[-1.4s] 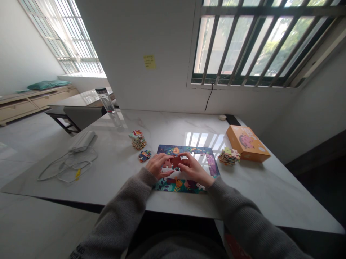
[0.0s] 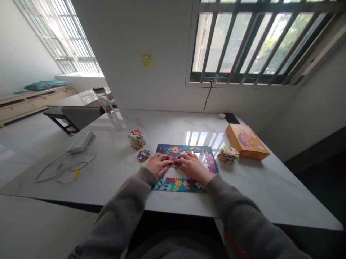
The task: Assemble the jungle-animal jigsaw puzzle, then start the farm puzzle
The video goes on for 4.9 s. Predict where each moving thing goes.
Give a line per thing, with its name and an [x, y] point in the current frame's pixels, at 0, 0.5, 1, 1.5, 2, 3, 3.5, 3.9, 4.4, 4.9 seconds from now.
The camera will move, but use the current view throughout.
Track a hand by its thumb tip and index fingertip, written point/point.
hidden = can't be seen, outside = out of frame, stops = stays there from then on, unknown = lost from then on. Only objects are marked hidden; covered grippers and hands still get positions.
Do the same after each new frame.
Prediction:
reddish-brown puzzle piece: [175, 162] [174, 162] [177, 164] [173, 165] [168, 162] [166, 174] [168, 175] [168, 175] [166, 170] [166, 170]
left hand: [168, 166]/[173, 163] [168, 168]/[173, 160] [170, 164]/[170, 164] [169, 163]/[169, 157] [167, 161]/[165, 158] [161, 175]/[163, 169] [161, 175]/[164, 169] [161, 175]/[165, 172] [144, 159]/[143, 153] [144, 160]/[143, 154]
right hand: [179, 167]/[174, 162] [179, 166]/[174, 161] [180, 166]/[176, 162] [174, 164]/[176, 159] [171, 171]/[169, 165] [168, 177]/[164, 173] [172, 177]/[166, 175] stops

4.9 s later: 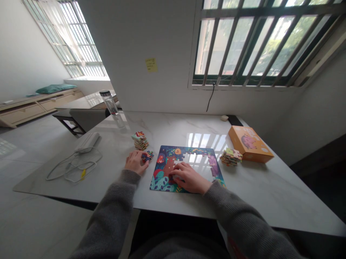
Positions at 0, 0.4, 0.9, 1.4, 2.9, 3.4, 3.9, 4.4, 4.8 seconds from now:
navy puzzle piece with orange figure: [146, 156] [178, 162] [187, 163] [190, 158] [188, 155] stops
light turquoise puzzle piece: hidden [147, 155] [147, 155] [147, 155] [147, 155] [147, 155] [151, 155] [148, 156] [165, 167]
left hand: [147, 161]/[147, 155] [172, 169]/[174, 163] [179, 169]/[181, 162] [166, 157]/[168, 152] [181, 163]/[186, 160] [181, 165]/[186, 160] [155, 155]/[156, 151] [147, 161]/[146, 155] [165, 171]/[168, 165]
right hand: [175, 179]/[170, 177] [185, 167]/[183, 160] [188, 169]/[186, 163] [192, 162]/[190, 158] [195, 155]/[189, 150] [196, 160]/[187, 159] [194, 162]/[187, 159] stops

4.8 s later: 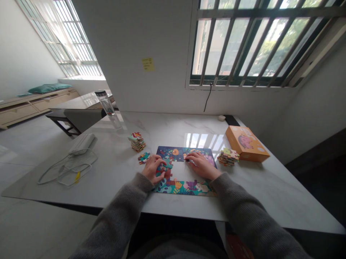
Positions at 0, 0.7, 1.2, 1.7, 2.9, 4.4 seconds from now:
light turquoise puzzle piece: [162, 168] [189, 165] [193, 171] [196, 173] stops
left hand: [162, 172]/[165, 165] [183, 172]/[188, 163] [185, 177]/[187, 170] [182, 174]/[187, 176] [182, 177]/[190, 178] [189, 185]/[195, 182]
right hand: [190, 162]/[184, 160] [189, 160]/[187, 157] [195, 176]/[192, 172] [200, 179]/[197, 176] [197, 180]/[195, 178] [199, 182]/[196, 181]

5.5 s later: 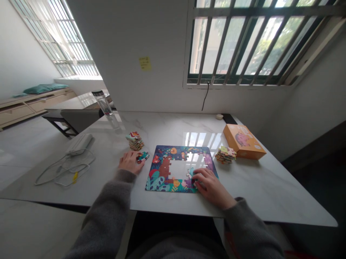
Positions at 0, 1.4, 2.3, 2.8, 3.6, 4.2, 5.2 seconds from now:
teal leaf-patterned puzzle piece: [142, 156] [146, 155] [182, 170] [183, 172] stops
left hand: [143, 160]/[141, 154] [144, 161]/[143, 156] [178, 177]/[182, 168] [182, 181]/[184, 171] [182, 182]/[184, 174] [181, 180]/[185, 175] [148, 160]/[150, 156]
right hand: [197, 182]/[193, 182] [197, 182]/[192, 180] [186, 167]/[190, 172] [185, 165]/[187, 170] [191, 172]/[186, 172] [192, 177]/[187, 176] [201, 174]/[197, 176]

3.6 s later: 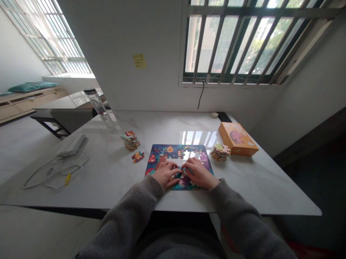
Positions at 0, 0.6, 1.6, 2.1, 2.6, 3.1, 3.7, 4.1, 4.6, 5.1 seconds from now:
orange multicolored puzzle piece: [138, 156] [138, 156] [140, 156] [138, 156] [155, 161] [182, 173] [183, 173] [183, 173] [180, 172] [170, 171]
left hand: [179, 180]/[181, 173] [178, 178]/[182, 173] [144, 160]/[146, 155] [137, 161]/[136, 157] [153, 167]/[154, 164] [177, 180]/[176, 177] [179, 181]/[179, 171] [176, 180]/[180, 172] [157, 174]/[162, 175] [162, 174]/[166, 173]
right hand: [187, 170]/[182, 170] [188, 175]/[183, 174] [197, 171]/[193, 173] [196, 172]/[191, 172] [195, 172]/[190, 172] [187, 180]/[185, 174] [188, 179]/[186, 169] [187, 180]/[185, 172] [183, 178]/[182, 172] [172, 176]/[172, 173]

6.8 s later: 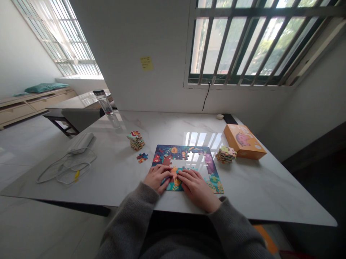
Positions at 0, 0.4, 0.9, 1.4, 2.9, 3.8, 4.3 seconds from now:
blue puzzle piece with orange tab: [142, 157] [144, 157] [143, 157] [162, 167] [178, 168] [183, 163] [175, 163]
left hand: [169, 179]/[173, 177] [144, 165]/[144, 156] [142, 162]/[141, 157] [162, 170]/[160, 167] [172, 175]/[175, 167] [160, 160]/[163, 159] [163, 166]/[167, 165]
right hand: [182, 184]/[175, 177] [183, 184]/[176, 178] [183, 184]/[176, 178] [183, 183]/[176, 175] [179, 175]/[176, 167] [184, 165]/[183, 160] [178, 167]/[175, 163]

